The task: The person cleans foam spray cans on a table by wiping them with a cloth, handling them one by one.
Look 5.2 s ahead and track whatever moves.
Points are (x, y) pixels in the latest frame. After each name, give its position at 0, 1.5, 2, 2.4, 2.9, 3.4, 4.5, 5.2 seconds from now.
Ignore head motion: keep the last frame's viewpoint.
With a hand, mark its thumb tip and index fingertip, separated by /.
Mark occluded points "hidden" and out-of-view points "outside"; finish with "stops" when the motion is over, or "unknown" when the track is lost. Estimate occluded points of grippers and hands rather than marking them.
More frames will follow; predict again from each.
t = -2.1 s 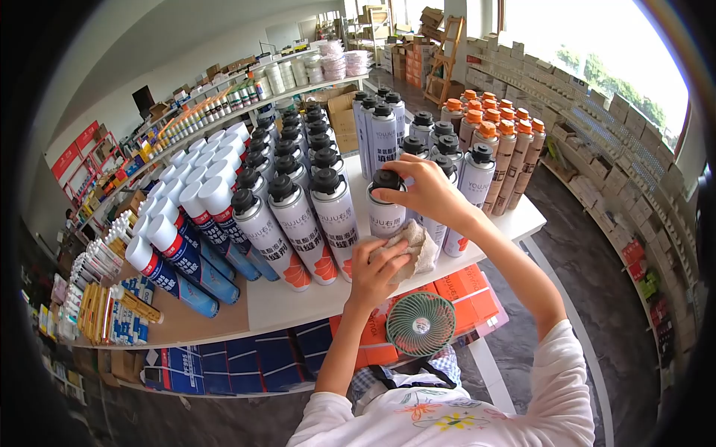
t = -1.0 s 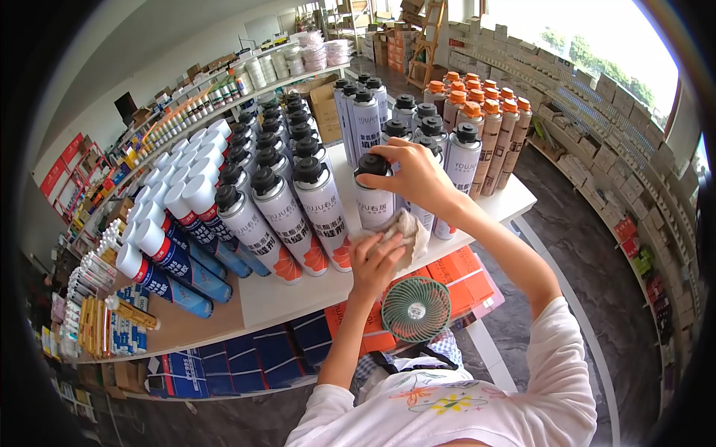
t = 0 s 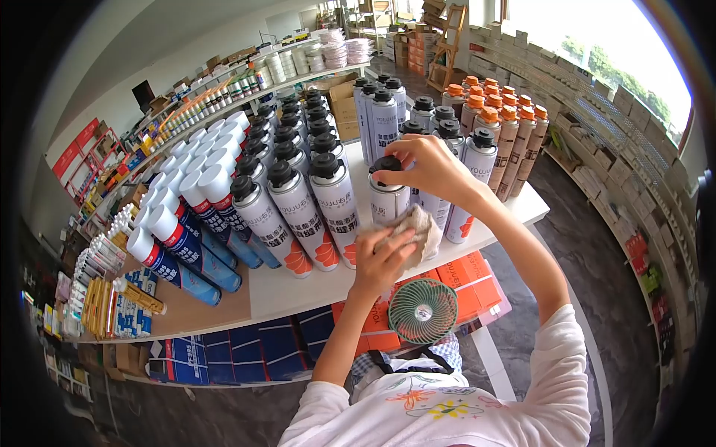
white foam spray can with black cap: (389, 202) (388, 199) (385, 198) (393, 216) (395, 218) (396, 212) (379, 203) (373, 191)
beige cloth: (414, 235) (415, 228) (413, 225) (418, 269) (335, 281) (334, 282) (322, 287) (322, 287)
left hand: (404, 253)/(411, 247) (404, 245)/(406, 239) (405, 231)/(406, 226) (407, 281)/(413, 270) (322, 290)/(329, 275) (336, 289)/(332, 262) (403, 253)/(372, 239) (398, 236)/(366, 228)
right hand: (378, 177)/(390, 160) (385, 194)/(381, 162) (374, 186)/(390, 165) (373, 188)/(394, 169) (375, 185)/(389, 160) (440, 220)/(440, 208) (386, 258)/(397, 237) (380, 244)/(389, 225)

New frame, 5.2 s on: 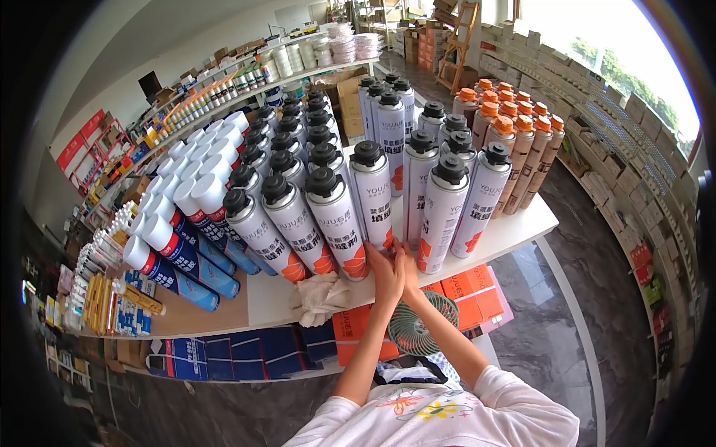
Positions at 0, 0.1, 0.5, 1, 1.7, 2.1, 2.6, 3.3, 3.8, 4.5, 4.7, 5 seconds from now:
white foam spray can with black cap: (376, 201) (375, 201) (377, 192) (376, 191) (379, 196) (372, 181) (358, 159) (356, 138) (355, 134) (356, 132) (349, 128) (348, 130)
left hand: (401, 250)/(367, 239) (402, 250)/(366, 239) (398, 238)/(364, 232) (408, 251)/(381, 228) (369, 175)/(369, 139) (366, 160)/(361, 131) (353, 137)/(346, 110) (349, 118)/(349, 95) (349, 114)/(344, 95) (348, 115)/(348, 92) (347, 115)/(339, 97) (343, 115)/(341, 91)
right hand: (382, 256)/(392, 236) (382, 258)/(392, 237) (383, 256)/(393, 235) (387, 260)/(388, 249) (396, 248)/(383, 244) (393, 229)/(380, 227) (378, 202)/(372, 202) (374, 184)/(365, 181) (373, 179)/(373, 185) (369, 179)/(366, 182) (357, 185)/(357, 187) (360, 192)/(359, 190)

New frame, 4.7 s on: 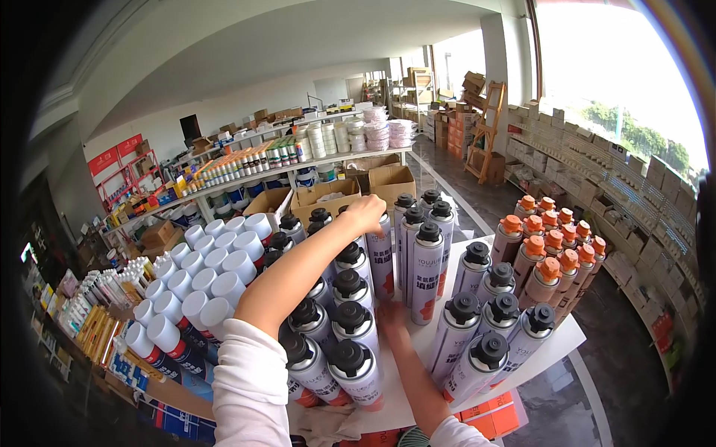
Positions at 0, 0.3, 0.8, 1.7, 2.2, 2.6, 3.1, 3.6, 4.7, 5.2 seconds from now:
white foam spray can with black cap: (475, 369) (475, 369) (475, 369) (475, 369) (467, 362) (468, 363) (431, 375) (431, 376) (430, 394) (430, 394)
beige cloth: (326, 422) (326, 422) (326, 422) (326, 422) (326, 422) (326, 422) (326, 422) (326, 422) (330, 419) (348, 416)
left hand: (379, 238)/(372, 215) (375, 237)/(374, 206) (375, 238)/(378, 199) (434, 398)/(454, 372) (457, 409)/(440, 383) (462, 404)/(441, 380) (440, 408)/(412, 394) (425, 417)/(411, 390) (359, 442)/(357, 424) (329, 432)/(337, 416)
right hand: (382, 304)/(382, 306) (384, 308)/(384, 304) (400, 305)/(389, 304) (412, 381)/(398, 376) (471, 414)/(474, 407) (454, 407)/(474, 383) (420, 413)/(447, 381) (419, 415)/(445, 389) (399, 434)/(405, 421) (378, 445)/(375, 433)

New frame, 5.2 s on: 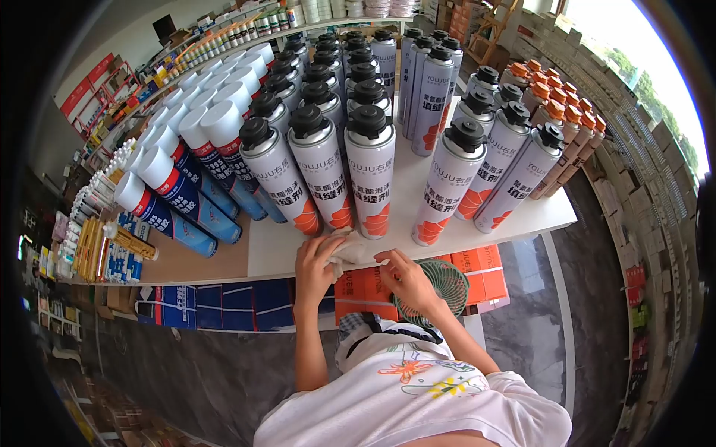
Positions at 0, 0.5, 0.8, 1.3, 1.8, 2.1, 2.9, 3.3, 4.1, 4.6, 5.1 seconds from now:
white foam spray can with black cap: (449, 184) (449, 184) (449, 184) (452, 191) (459, 213) (463, 204) (471, 217) (470, 215) (464, 217) (458, 207) (454, 218)
beige cloth: (348, 250) (419, 89) (498, 134) (483, 140) (480, 148) (473, 161) (483, 146) (487, 153) (477, 158) (454, 130) (472, 154)
left hand: (330, 263)/(340, 237) (369, 115)/(402, 55) (456, 137)/(507, 119) (486, 153)/(522, 115) (496, 143)/(490, 115) (483, 169)/(503, 135) (490, 144)/(499, 109) (499, 159)/(515, 124) (489, 153)/(499, 123) (465, 122)/(452, 87) (473, 153)/(493, 106)
right hand: (384, 274)/(381, 258) (459, 219)/(481, 195) (455, 181)/(493, 156) (435, 173)/(450, 145) (437, 173)/(470, 139) (431, 193)/(449, 142) (445, 169)/(474, 140) (441, 179)/(461, 144) (440, 180)/(459, 153) (441, 180)/(470, 146) (433, 179)/(459, 151)

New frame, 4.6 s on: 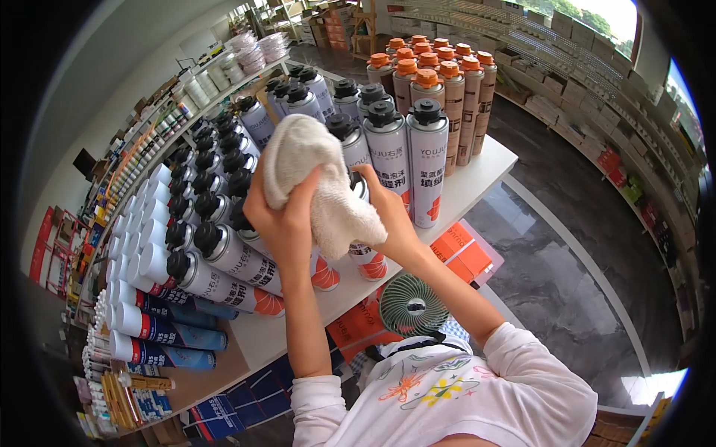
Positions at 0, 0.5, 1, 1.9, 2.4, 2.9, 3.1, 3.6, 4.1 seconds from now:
white foam spray can with black cap: (364, 240) (365, 252) (362, 254) (349, 217) (352, 213) (339, 225) stops
beige cloth: (315, 179) (337, 194) (345, 214) (308, 235) (320, 230) (274, 276) (285, 277) (311, 292) (299, 306)
left hand: (310, 173)/(286, 146) (333, 197)/(325, 142) (351, 220)/(347, 184) (318, 242)/(277, 209) (342, 235)/(286, 210) (265, 281)/(238, 265) (272, 293)/(253, 269) (299, 365)/(250, 273) (289, 334)/(236, 276)
right hand: (338, 223)/(350, 174) (330, 226)/(342, 186) (330, 228)/(341, 175) (321, 227)/(347, 172) (329, 224)/(347, 173) (349, 306)/(345, 241) (344, 308)/(330, 263) (355, 266)/(351, 254) (357, 289)/(353, 269)

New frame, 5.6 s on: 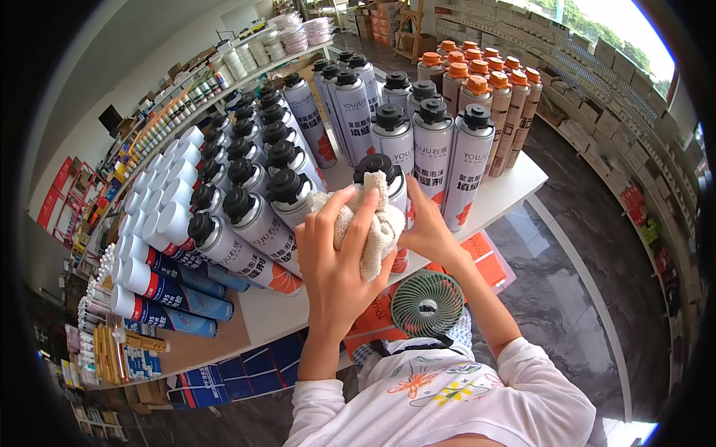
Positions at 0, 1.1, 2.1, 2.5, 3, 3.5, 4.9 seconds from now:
beige cloth: (369, 226) (370, 223) (359, 220) (381, 223) (369, 223) (347, 227) (357, 218)
left hand: (382, 241)/(374, 197) (388, 234)/(378, 189) (379, 225)/(355, 189) (391, 229)/(380, 189) (379, 231)/(366, 190) (365, 233)/(336, 196) (368, 229)/(350, 181)
right hand: (377, 235)/(391, 174) (367, 228)/(387, 183) (362, 228)/(392, 182) (370, 226)/(392, 185) (366, 225)/(394, 185) (383, 243)/(377, 190) (357, 236)/(386, 177)

